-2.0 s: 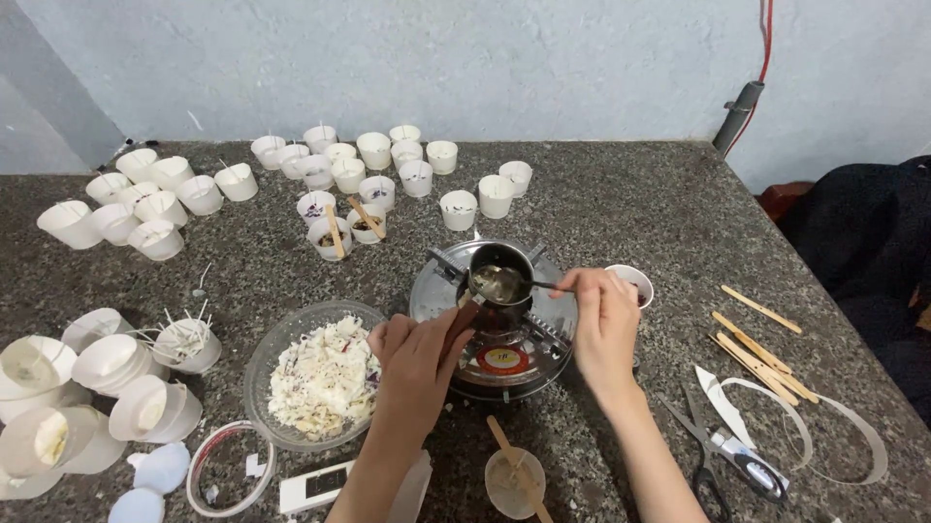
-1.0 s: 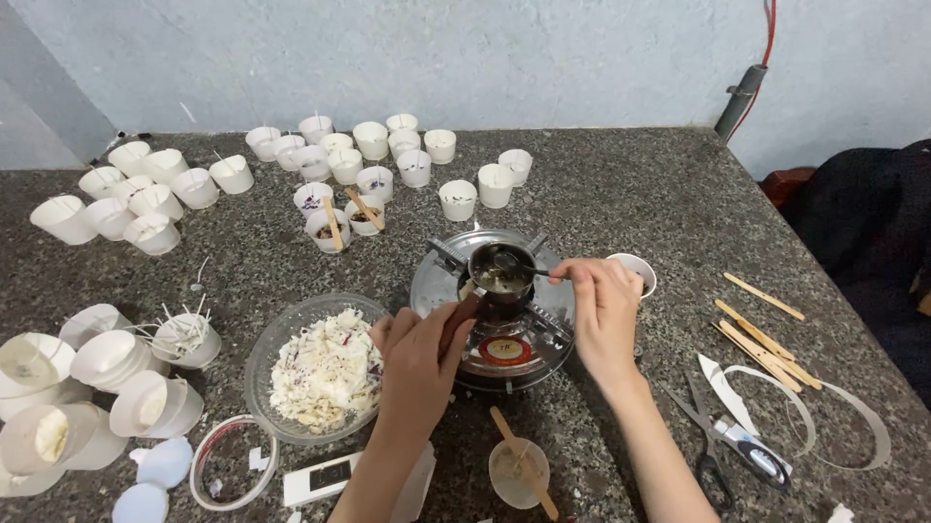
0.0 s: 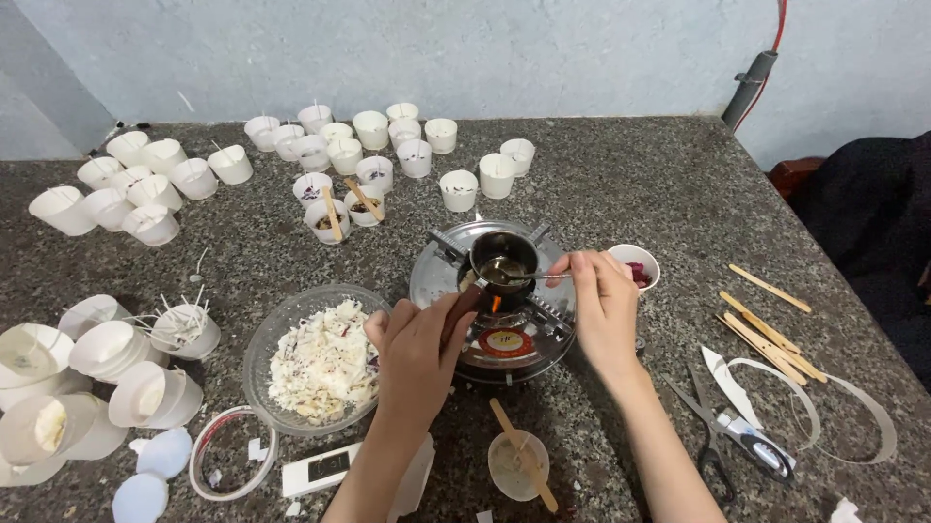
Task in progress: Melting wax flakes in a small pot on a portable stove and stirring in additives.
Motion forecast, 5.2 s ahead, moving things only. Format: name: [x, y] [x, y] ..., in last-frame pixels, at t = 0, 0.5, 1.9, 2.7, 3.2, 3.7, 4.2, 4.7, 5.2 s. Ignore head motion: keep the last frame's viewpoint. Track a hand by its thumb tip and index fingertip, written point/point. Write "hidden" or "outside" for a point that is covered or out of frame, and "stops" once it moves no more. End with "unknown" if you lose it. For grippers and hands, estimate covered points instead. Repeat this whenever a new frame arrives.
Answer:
small dark bottle: hidden hidden hidden hidden hidden hidden hidden [631, 353] [594, 261]
left hand: [471, 312]/[458, 302] [473, 313]/[458, 303] [473, 320]/[461, 301] [462, 322]/[451, 297] [454, 316]/[453, 292] [454, 322]/[451, 293] [440, 303]/[436, 294] stops
right hand: [578, 255]/[551, 274] [578, 250]/[552, 266] [584, 249]/[555, 261] [592, 251]/[556, 266] [578, 253]/[549, 271] [587, 250]/[560, 266] [624, 269]/[608, 242] [605, 361]/[641, 345] [592, 278]/[594, 230]

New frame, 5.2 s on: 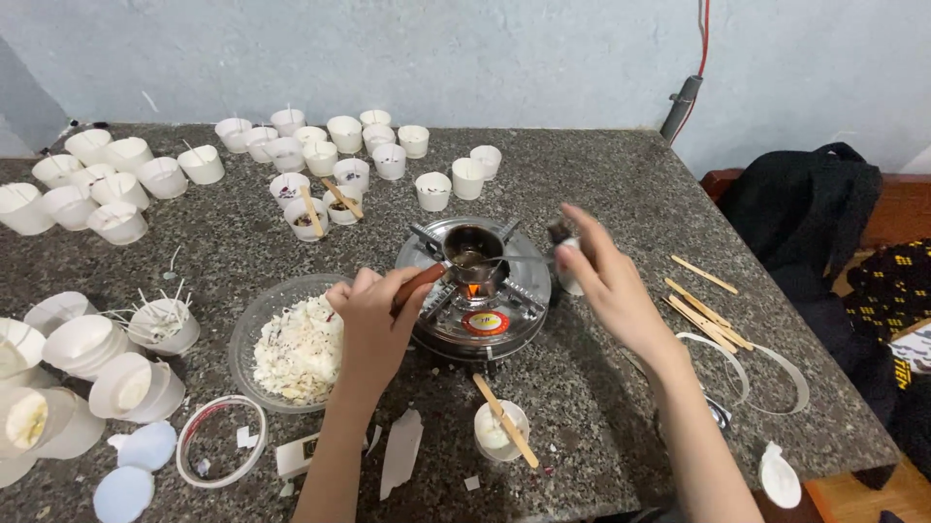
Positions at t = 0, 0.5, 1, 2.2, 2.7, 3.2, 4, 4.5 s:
metal spoon: [509, 259] [509, 259] [509, 259] [509, 259] [509, 259] [509, 259] [499, 249] [489, 243]
small dark bottle: [563, 241] [497, 225] [496, 219] [502, 225] [605, 306] hidden hidden hidden
right hand: [563, 255]/[561, 216] [474, 229]/[480, 224] [475, 221]/[486, 216] [505, 226]/[505, 219] [587, 326]/[603, 315] [547, 293]/[558, 280] [523, 225]/[509, 246] [519, 223]/[496, 242]

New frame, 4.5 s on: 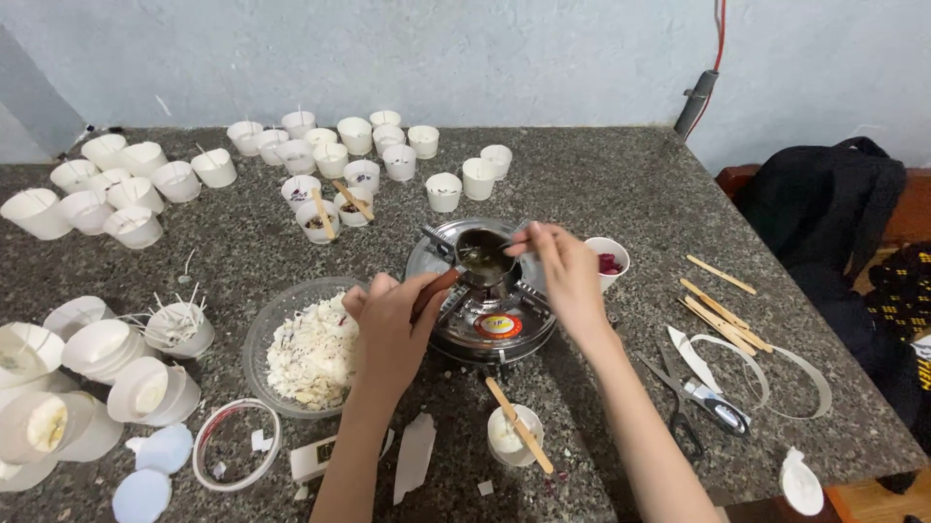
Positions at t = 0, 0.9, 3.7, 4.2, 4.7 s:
metal spoon: [505, 247] [510, 249] [517, 261] stops
small dark bottle: hidden hidden hidden [647, 333] [628, 315]

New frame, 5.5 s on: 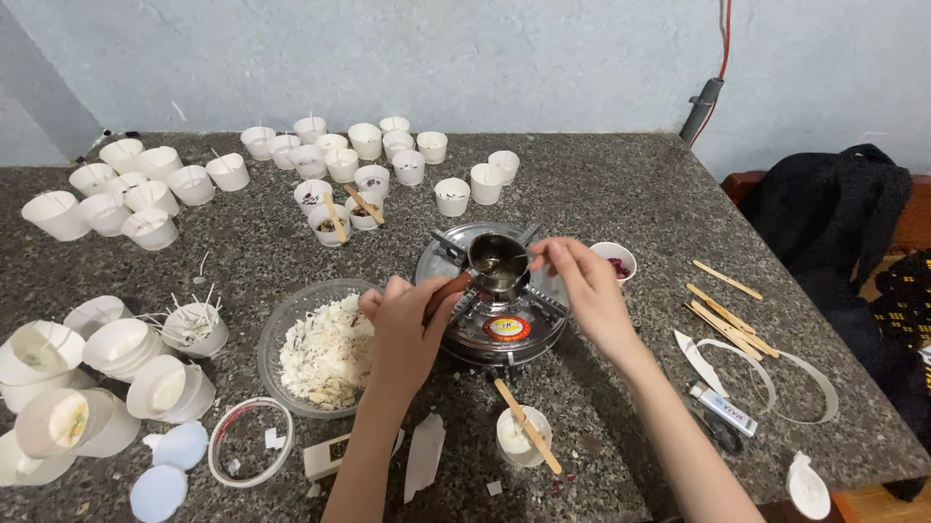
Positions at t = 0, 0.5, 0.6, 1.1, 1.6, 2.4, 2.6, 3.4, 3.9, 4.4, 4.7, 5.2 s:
small steel pot with wooden handle: [498, 264] [497, 260] [497, 259] [509, 284] [576, 365] [622, 403] [612, 397] [569, 397] [564, 400] stops
metal spoon: [518, 257] [526, 253] [530, 256] [528, 271] [528, 271] [604, 351] [586, 366] [517, 399] [517, 406] stops
left hand: [461, 285]/[458, 280] [460, 287]/[453, 285] [457, 289]/[449, 284] [478, 344]/[472, 329] [621, 488]/[582, 437] [624, 324]/[603, 312] [594, 326]/[594, 326] [497, 395]/[491, 393] [498, 399]/[492, 399] [493, 404]/[489, 402] stops
right hand: [554, 249]/[530, 251] [574, 238]/[548, 243] [572, 244]/[542, 244] [549, 375]/[516, 396] [591, 430]/[613, 483] [680, 488]/outside [666, 481]/[662, 514] [613, 486]/[652, 515] [606, 495]/[648, 513] [602, 498]/[636, 518] [604, 498]/[618, 506] [606, 499]/[628, 511]

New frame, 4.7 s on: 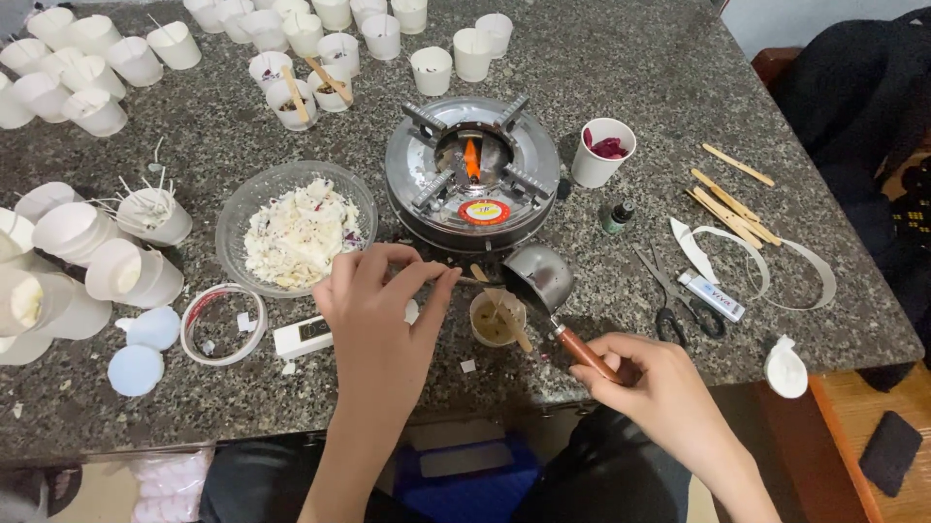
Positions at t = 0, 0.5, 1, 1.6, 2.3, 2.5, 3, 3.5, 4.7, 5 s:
small steel pot with wooden handle: [538, 278] [538, 274] [536, 274] [532, 276] [565, 263] [578, 267] [584, 250] [606, 239] stops
metal spoon: [477, 282] [477, 280] [474, 281] [471, 280] [532, 266] [548, 266] [563, 247] [588, 241] stops
dark red flower petal: hidden hidden hidden hidden hidden hidden hidden hidden [605, 131] [528, 340]
left hand: [455, 276]/[448, 275] [448, 275]/[443, 274] [445, 272]/[441, 274] [443, 272]/[438, 279] [513, 256]/[500, 247] [523, 255]/[508, 256] [522, 235]/[490, 243] [392, 304]/[424, 305] [438, 325]/[439, 311] [534, 346]/[523, 314]
right hand: [574, 372]/[587, 380] [576, 373]/[596, 384] [577, 372]/[592, 380] [578, 374]/[583, 374] [602, 339]/[577, 357] [615, 335]/[584, 351] [616, 314]/[590, 341] [607, 328]/[619, 293] [614, 138]/[602, 143] [543, 361]/[542, 343]

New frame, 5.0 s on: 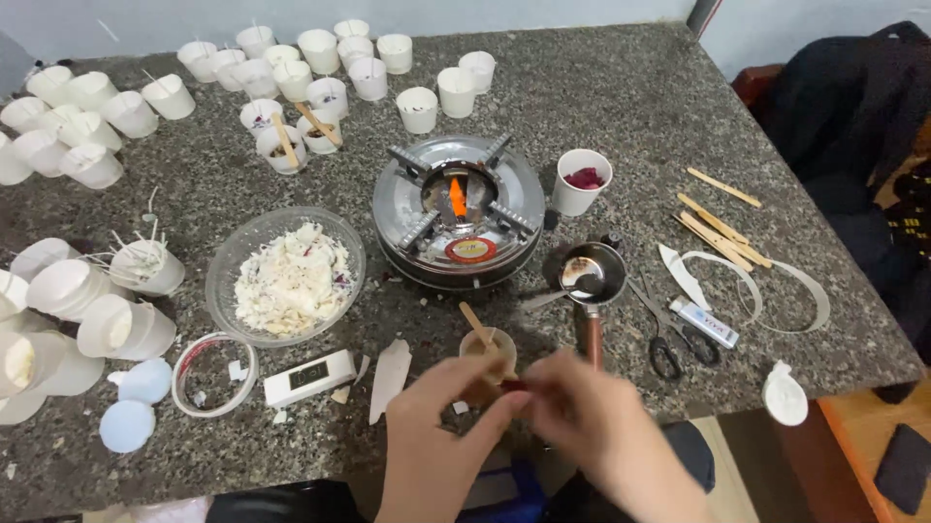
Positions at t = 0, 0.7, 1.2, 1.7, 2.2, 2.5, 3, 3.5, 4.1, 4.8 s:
black-handled scissors: [665, 323] [668, 328] [575, 471] [496, 450] [498, 439] stops
dark red flower petal: [514, 385] [449, 377] [465, 375] [470, 375] stops
left hand: [518, 394]/[507, 361] [454, 392]/[451, 373] [458, 378]/[460, 378] [470, 385]/[472, 376] [468, 385]/[474, 373] [464, 378]/[467, 371] [471, 380]/[474, 376] stops
right hand: [532, 404]/[529, 386] [682, 374]/[702, 368] [570, 478]/[566, 475] [472, 488]/[511, 478] [484, 457]/[521, 467] [481, 452]/[518, 470] [482, 452]/[524, 470] [482, 452]/[523, 472] [483, 455]/[516, 479] [489, 458]/[522, 483]

